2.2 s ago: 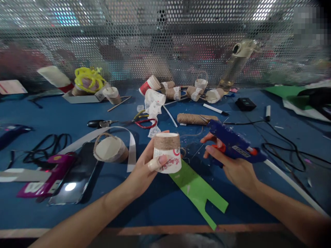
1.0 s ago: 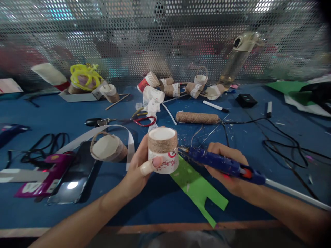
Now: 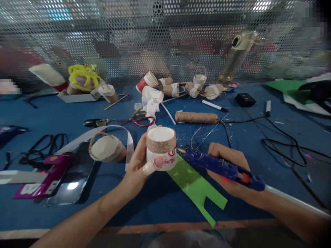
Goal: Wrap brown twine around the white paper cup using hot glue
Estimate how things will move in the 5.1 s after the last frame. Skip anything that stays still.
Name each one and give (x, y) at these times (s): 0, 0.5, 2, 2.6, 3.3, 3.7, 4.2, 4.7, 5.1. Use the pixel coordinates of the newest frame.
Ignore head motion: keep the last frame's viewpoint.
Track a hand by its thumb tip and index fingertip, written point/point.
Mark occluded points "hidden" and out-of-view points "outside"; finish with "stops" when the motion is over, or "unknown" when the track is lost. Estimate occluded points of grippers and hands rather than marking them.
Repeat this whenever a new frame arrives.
white paper cup partly wrapped in twine: (161, 149) (162, 149) (163, 148) (163, 149) (162, 149) (164, 149) (169, 148) (175, 152) (175, 153)
blue hot glue gun: (222, 168) (222, 169) (223, 168) (222, 167) (221, 166) (222, 167) (227, 159) (213, 160) (220, 161)
left hand: (159, 157)/(156, 131) (160, 157)/(157, 130) (157, 151)/(159, 128) (156, 151)/(161, 130) (153, 148)/(159, 128) (153, 146)/(159, 128) (162, 149)/(161, 127) (175, 157)/(169, 133) (178, 157)/(170, 134)
right hand: (206, 166)/(220, 169) (207, 167)/(221, 169) (207, 166)/(222, 170) (207, 166)/(221, 170) (206, 165)/(221, 170) (205, 167)/(221, 170) (202, 160)/(212, 162) (187, 169)/(198, 159) (194, 161)/(202, 160)

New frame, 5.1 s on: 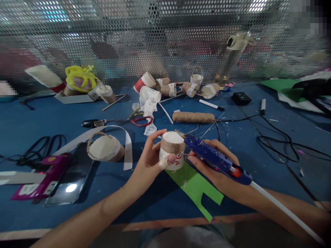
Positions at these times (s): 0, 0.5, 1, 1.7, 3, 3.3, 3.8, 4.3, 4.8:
white paper cup partly wrapped in twine: (172, 151) (174, 152) (175, 153) (176, 154) (176, 155) (174, 155) (172, 153) (171, 154) (164, 149)
blue hot glue gun: (215, 158) (215, 150) (211, 146) (210, 143) (210, 143) (208, 144) (208, 144) (210, 147) (221, 151)
left hand: (175, 155)/(167, 133) (174, 156)/(170, 133) (175, 157)/(170, 136) (179, 165)/(172, 137) (179, 165)/(174, 139) (181, 165)/(172, 138) (175, 156)/(168, 134) (173, 155)/(168, 134) (166, 155)/(159, 128)
right hand: (190, 158)/(199, 158) (189, 156)/(195, 156) (190, 154)/(196, 156) (190, 152)/(192, 156) (189, 153)/(192, 156) (188, 153)/(192, 156) (187, 153)/(192, 155) (188, 155)/(193, 157) (195, 161)/(205, 159)

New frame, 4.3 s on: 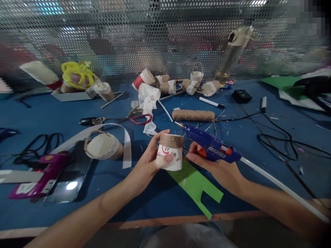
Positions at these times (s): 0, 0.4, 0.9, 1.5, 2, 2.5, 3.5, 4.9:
white paper cup partly wrapped in twine: (171, 152) (164, 147) (161, 146) (161, 146) (160, 145) (158, 144) (159, 145) (161, 145)
blue hot glue gun: (210, 145) (222, 150) (219, 149) (217, 151) (220, 156) (215, 160) (219, 166) (219, 163)
left hand: (172, 154)/(168, 132) (165, 153)/(159, 126) (159, 153)/(153, 125) (159, 153)/(153, 126) (159, 153)/(152, 125) (158, 153)/(151, 125) (161, 155)/(153, 125) (155, 149)/(151, 123)
right hand: (188, 154)/(193, 155) (195, 159)/(205, 157) (200, 163)/(207, 159) (200, 165)/(205, 161) (202, 167)/(208, 164) (196, 162)/(208, 167) (200, 167)/(215, 169) (201, 163)/(215, 167)

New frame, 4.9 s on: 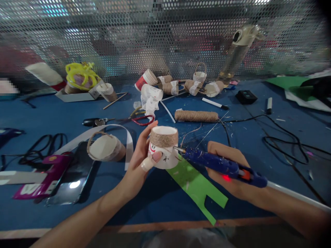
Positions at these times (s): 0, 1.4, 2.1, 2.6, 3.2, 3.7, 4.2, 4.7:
white paper cup partly wrapped in twine: (164, 147) (175, 151) (175, 155) (176, 156) (177, 157) (178, 158) (175, 156) (167, 149)
blue hot glue gun: (223, 167) (214, 157) (221, 150) (218, 147) (216, 147) (215, 146) (212, 146) (211, 146)
left hand: (157, 151)/(154, 125) (179, 157)/(171, 133) (180, 161)/(171, 136) (179, 164)/(173, 138) (180, 165)/(174, 138) (182, 166)/(176, 138) (182, 162)/(173, 132) (167, 147)/(164, 129)
right hand: (204, 166)/(220, 171) (188, 165)/(197, 161) (193, 156)/(199, 156) (193, 156)/(199, 155) (192, 155)/(200, 153) (193, 155)/(200, 152) (191, 154)/(201, 147) (189, 155)/(195, 150)

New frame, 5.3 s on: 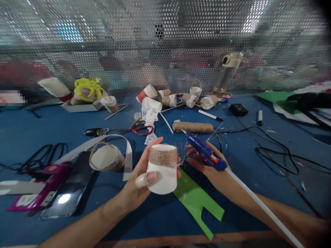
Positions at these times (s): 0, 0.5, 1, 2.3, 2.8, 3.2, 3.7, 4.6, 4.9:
white paper cup partly wrapped in twine: (162, 169) (165, 162) (162, 159) stops
blue hot glue gun: (205, 152) (218, 150) (214, 170) (215, 176) (217, 173) (217, 174) (218, 174) (218, 178) (217, 180)
left hand: (156, 174)/(158, 136) (164, 166)/(162, 139) (160, 162)/(160, 136) (157, 163)/(157, 137) (155, 160)/(156, 138) (155, 159)/(157, 139) (154, 159)/(157, 139) (157, 161)/(156, 140) (158, 162)/(155, 139)
right hand: (188, 161)/(192, 150) (195, 152)/(200, 150) (198, 174)/(211, 177) (202, 175)/(217, 178) (202, 173)/(215, 178) (203, 174)/(215, 179) (203, 175)/(215, 179) (202, 178)/(217, 180) (201, 177)/(217, 179)

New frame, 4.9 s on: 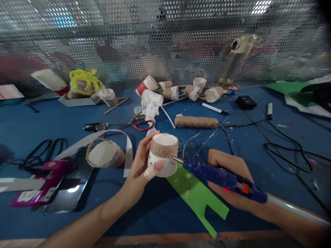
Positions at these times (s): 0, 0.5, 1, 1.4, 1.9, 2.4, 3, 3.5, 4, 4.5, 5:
white paper cup partly wrapped in twine: (163, 155) (161, 154) (169, 157) (171, 157) (174, 162) (177, 165) (178, 163) (174, 169) (172, 159) (163, 155) (162, 155)
blue hot glue gun: (222, 179) (218, 168) (215, 163) (225, 161) (219, 150) (215, 149) (216, 150) (215, 142) (278, 154) (235, 160) (223, 174)
spool of brown twine: (197, 122) (197, 122) (197, 122) (197, 122) (197, 122) (197, 122) (197, 122) (197, 122) (203, 120) (205, 116) (205, 116)
left hand: (159, 159)/(156, 135) (153, 153)/(156, 134) (165, 155)/(165, 139) (167, 157)/(164, 135) (168, 162)/(168, 139) (171, 166)/(171, 141) (178, 171)/(174, 137) (170, 177)/(170, 139) (168, 162)/(166, 134) (161, 158)/(159, 131) (160, 161)/(157, 130)
right hand: (205, 174)/(223, 178) (207, 169)/(220, 175) (191, 175)/(197, 154) (195, 166)/(201, 161) (194, 159)/(200, 159) (193, 159)/(200, 158) (193, 160)/(201, 157) (194, 148)/(204, 147) (221, 150)/(238, 154) (211, 165)/(213, 155) (205, 174)/(218, 178)

